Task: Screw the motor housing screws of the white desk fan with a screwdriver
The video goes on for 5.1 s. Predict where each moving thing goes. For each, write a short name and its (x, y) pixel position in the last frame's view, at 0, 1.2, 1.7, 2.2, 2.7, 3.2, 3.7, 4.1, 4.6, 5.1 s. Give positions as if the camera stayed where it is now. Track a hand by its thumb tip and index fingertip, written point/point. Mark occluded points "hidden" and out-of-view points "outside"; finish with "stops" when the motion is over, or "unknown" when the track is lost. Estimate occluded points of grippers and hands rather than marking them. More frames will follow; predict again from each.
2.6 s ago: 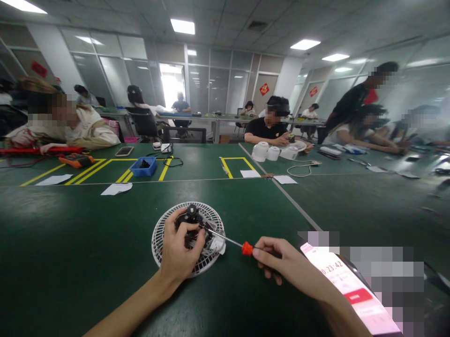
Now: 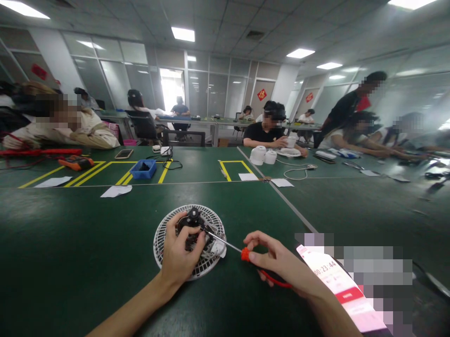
white desk fan with black motor: (191, 242) (191, 242) (189, 247) (190, 247) (187, 255) stops
red and black screwdriver: (247, 256) (248, 255) (249, 256) (249, 255) (252, 251) (250, 246) (250, 249) (251, 248) (249, 242) (250, 243)
left hand: (199, 232)/(198, 230) (200, 231)/(191, 217) (192, 221)/(196, 211) (199, 230)/(197, 213) (199, 236)/(195, 221) (200, 240)/(195, 220) stops
right hand: (246, 255)/(245, 246) (248, 247)/(249, 247) (250, 262)/(248, 246) (252, 253)/(252, 248) (264, 247)/(259, 238) (258, 238)/(260, 239) (259, 233)/(257, 240) (261, 260)/(261, 240) (258, 240)/(264, 231) (257, 234)/(264, 239)

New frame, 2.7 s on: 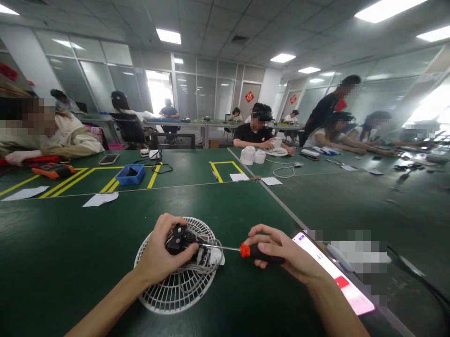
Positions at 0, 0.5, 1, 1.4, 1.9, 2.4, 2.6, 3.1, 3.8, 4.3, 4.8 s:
red and black screwdriver: (245, 251) (243, 246) (242, 249) (243, 247) (242, 242) stops
right hand: (255, 246)/(251, 237) (250, 238)/(252, 238) (250, 232)/(249, 239) (253, 259)/(253, 239) (249, 239)/(255, 229) (249, 233)/(256, 238) (252, 226)/(255, 237) (252, 232)/(256, 234) (255, 237)/(255, 229) (256, 227)/(248, 230) (257, 223)/(247, 226)

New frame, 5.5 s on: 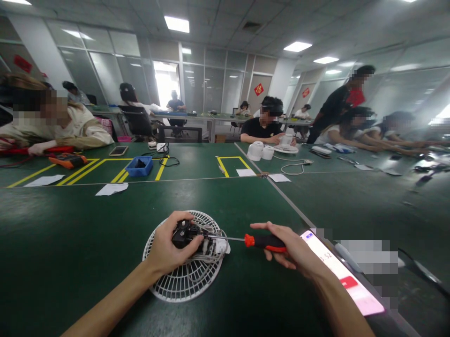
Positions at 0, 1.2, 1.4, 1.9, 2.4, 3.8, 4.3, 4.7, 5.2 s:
right hand: (263, 222)/(250, 224) (263, 222)/(252, 231) (261, 230)/(256, 234) (270, 217)/(256, 233) (273, 222)/(260, 226) (265, 226)/(255, 231) (265, 225)/(253, 236) (261, 248)/(259, 236) (259, 238)/(254, 235)

